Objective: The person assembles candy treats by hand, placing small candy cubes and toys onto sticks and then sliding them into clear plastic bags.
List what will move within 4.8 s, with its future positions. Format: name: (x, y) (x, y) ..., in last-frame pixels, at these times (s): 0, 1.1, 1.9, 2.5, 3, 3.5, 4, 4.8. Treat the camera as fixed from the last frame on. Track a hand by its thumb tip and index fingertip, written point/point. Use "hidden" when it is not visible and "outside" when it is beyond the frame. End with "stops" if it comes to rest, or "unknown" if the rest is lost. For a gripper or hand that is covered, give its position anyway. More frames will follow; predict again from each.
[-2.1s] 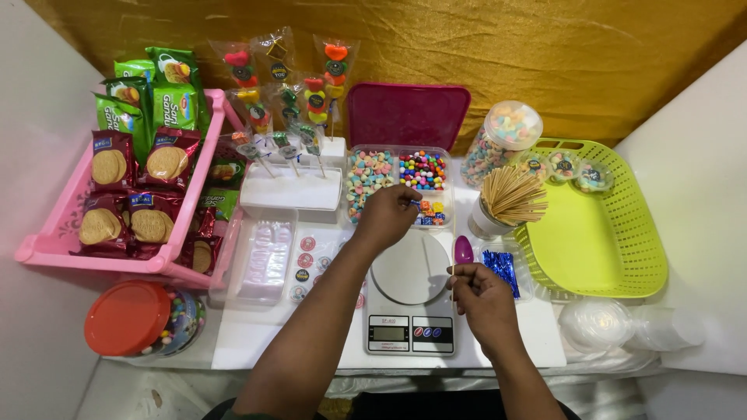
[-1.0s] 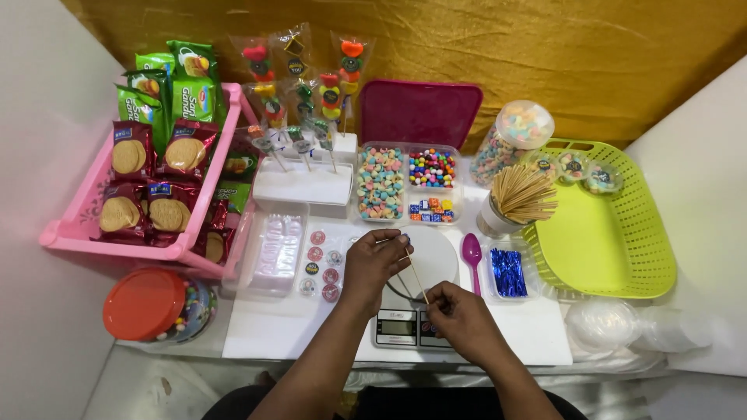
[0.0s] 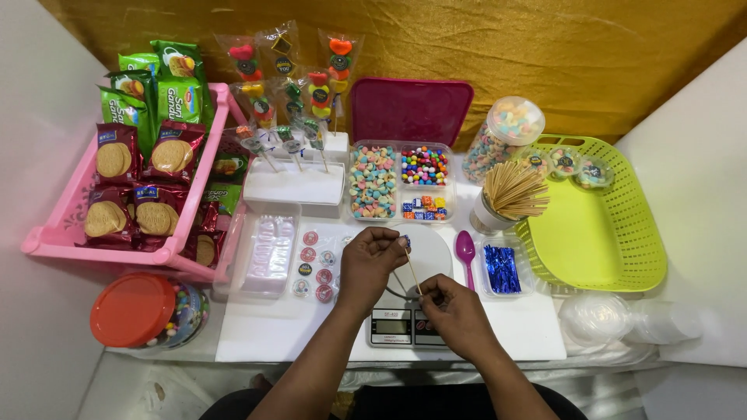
wooden skewer stick: (414, 276) (426, 281) (438, 281) (440, 280) (434, 285) (422, 286) stops
blue wrapped candy cube: (404, 243) (423, 246) (436, 249) (438, 248) (430, 253) (417, 258) stops
yellow wrapped candy cube: hidden hidden hidden (438, 187) (398, 226) (413, 233) (415, 239) (417, 241)
left hand: (404, 240)/(398, 238) (421, 240)/(414, 236) (423, 202)/(437, 201) (438, 195)/(436, 189) (398, 232)/(398, 222) (413, 231)/(411, 229) (418, 239)/(415, 236) (422, 242)/(414, 240)
right hand: (421, 299)/(414, 295) (426, 293)/(423, 292) (441, 298)/(436, 291) (442, 296)/(439, 291) (435, 299)/(431, 297) (426, 303)/(423, 301) (428, 301)/(424, 296) (428, 299)/(423, 294)

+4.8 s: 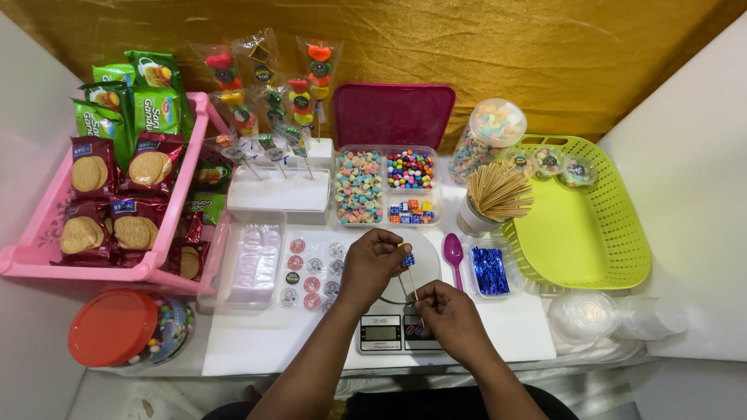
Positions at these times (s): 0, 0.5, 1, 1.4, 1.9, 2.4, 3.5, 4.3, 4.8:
yellow wrapped candy cube: (405, 247) (411, 250) (415, 253) (417, 254) (419, 253) (420, 254) (415, 255) stops
left hand: (409, 247)/(402, 246) (416, 256)/(409, 249) (413, 248)/(405, 244) (403, 206)/(403, 201) (398, 210)/(403, 206) (413, 212)/(410, 203) (384, 246)/(384, 239) (384, 238)/(384, 229) (371, 227)/(378, 234)

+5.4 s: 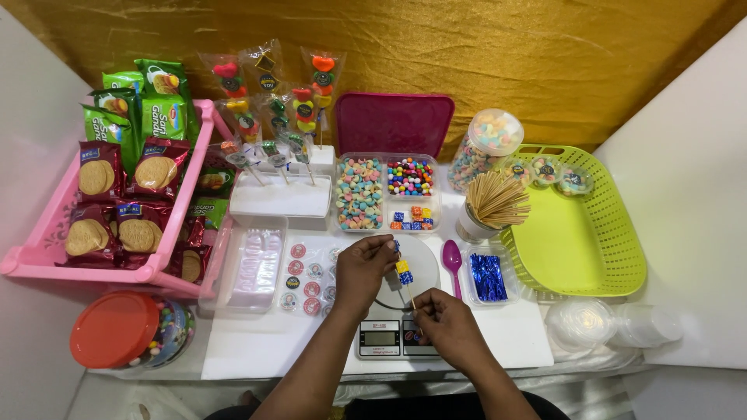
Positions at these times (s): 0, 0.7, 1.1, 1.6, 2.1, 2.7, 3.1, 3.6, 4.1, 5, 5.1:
left hand: (394, 244)/(393, 238) (402, 248)/(400, 243) (403, 250)/(401, 248) (405, 252)/(402, 250) (407, 254)/(401, 253) (408, 257)/(402, 248) (406, 255)/(402, 247) (406, 258)/(402, 247) (403, 261)/(402, 248) (257, 263)/(250, 243) (256, 269)/(250, 250)
right hand: (416, 314)/(411, 311) (415, 312)/(410, 307) (415, 310)/(411, 307) (415, 311)/(411, 307) (416, 311)/(411, 306) (415, 310)/(410, 306) (415, 310)/(412, 306) (415, 311)/(412, 306) (415, 312)/(410, 307) (422, 297)/(421, 304) (422, 297)/(422, 305)

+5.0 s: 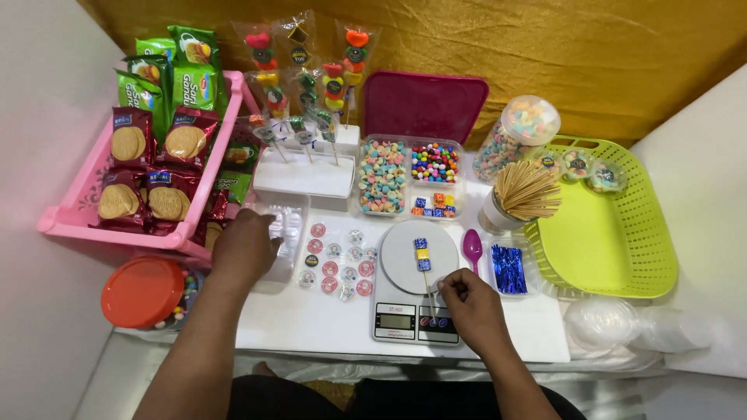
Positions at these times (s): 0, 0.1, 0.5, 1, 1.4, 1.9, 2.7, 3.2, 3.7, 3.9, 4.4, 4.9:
small clear plastic bag: hidden hidden (277, 231) (262, 200) (256, 186) (338, 207) (411, 253) (403, 264) (400, 263) stops
left hand: (279, 240)/(272, 220) (277, 246)/(271, 227) (272, 244)/(282, 246) (267, 227)/(274, 219) (280, 222)/(245, 174) (355, 223)/(352, 218) (418, 261)/(426, 243) (420, 266)/(424, 260) (408, 253)/(406, 251) (411, 253)/(408, 252) (412, 253)/(413, 255) (397, 242)/(401, 245)
right hand: (441, 285)/(440, 292) (442, 285)/(441, 293) (443, 286)/(442, 293) (442, 286)/(441, 293) (441, 286)/(440, 294) (435, 278)/(433, 284) (425, 275)/(425, 287) (430, 270)/(434, 288) (436, 272)/(430, 265) (434, 273)/(432, 265) (425, 277)/(429, 270) (430, 278)/(427, 255)

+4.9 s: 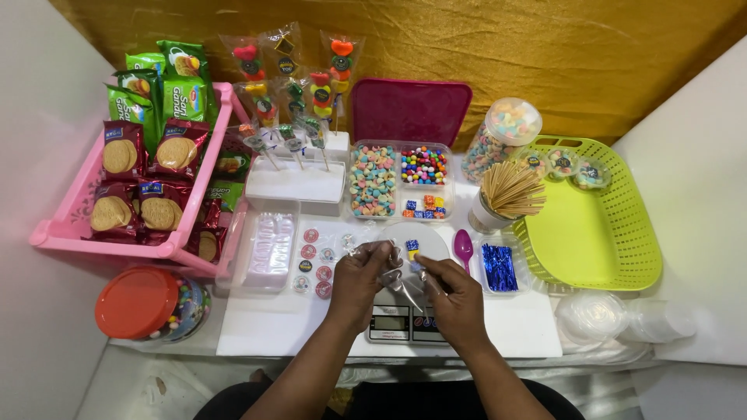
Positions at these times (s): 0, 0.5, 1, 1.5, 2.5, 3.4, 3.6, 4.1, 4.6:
blue wrapped candy cube: (416, 266) (416, 266) hidden hidden hidden (417, 266) (417, 266) (414, 265) (402, 275)
yellow wrapped candy cube: (413, 254) (413, 254) (413, 254) (413, 254) (413, 254) (415, 256) (415, 255) (411, 254) (397, 265)
blue wrapped candy cube: (412, 245) (412, 245) (412, 245) (412, 245) (412, 245) (412, 245) (413, 245) (409, 244) (392, 253)
small clear plastic bag: (391, 271) (371, 259) (395, 259) (393, 253) (390, 256) (351, 243) (351, 243) (350, 243) (357, 247)
left hand: (388, 244)/(392, 247) (367, 238)/(373, 233) (390, 251)/(403, 245) (389, 252)/(397, 250) (388, 251)/(393, 250) (346, 231)/(352, 232) (347, 230)/(351, 232) (344, 227)/(349, 229) (343, 227)/(346, 227)
right hand: (421, 278)/(417, 256) (424, 277)/(416, 259) (421, 275)/(420, 264) (407, 285)/(424, 261) (415, 280)/(423, 266) (425, 307)/(426, 315) (421, 309)/(425, 314) (422, 309)/(423, 312) (419, 323)/(419, 327)

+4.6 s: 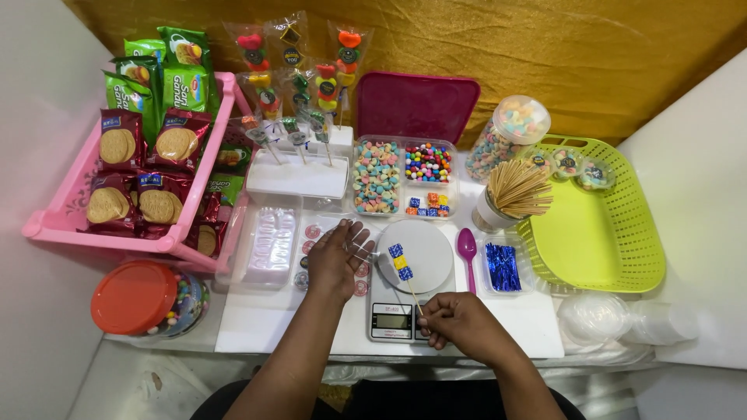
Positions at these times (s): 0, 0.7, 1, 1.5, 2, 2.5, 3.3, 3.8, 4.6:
wooden skewer stick: (412, 293) (410, 296) (414, 292) (417, 286) (415, 280) (416, 280) (416, 277) (418, 278) (425, 293)
blue wrapped candy cube: (405, 273) (400, 278) (405, 271) (409, 260) (404, 252) (406, 251) (408, 248) (409, 247) (422, 264)
yellow wrapped candy cube: (400, 262) (394, 267) (401, 261) (404, 248) (400, 241) (402, 239) (405, 237) (406, 235) (421, 251)
blue wrapped candy cube: (396, 251) (389, 256) (395, 250) (401, 237) (395, 230) (399, 228) (400, 226) (403, 225) (422, 239)
small clear plastic bag: (360, 244) (376, 246) (393, 252) (403, 257) (404, 258) (407, 255) (406, 248) (407, 248) (422, 265)
left hand: (346, 223)/(349, 223) (375, 227)/(380, 232) (401, 248)/(401, 235) (423, 274)/(418, 253) (424, 275)/(418, 256) (416, 261)/(409, 242) (395, 244)/(398, 253) (398, 243)/(399, 253) (427, 278)/(421, 258)
right hand: (421, 322)/(421, 326) (419, 323)/(420, 328) (422, 318)/(420, 322) (420, 308)/(420, 310) (422, 305)/(433, 290) (420, 302)/(434, 292) (421, 301)/(435, 290) (421, 300)/(435, 289) (437, 274)/(433, 263)

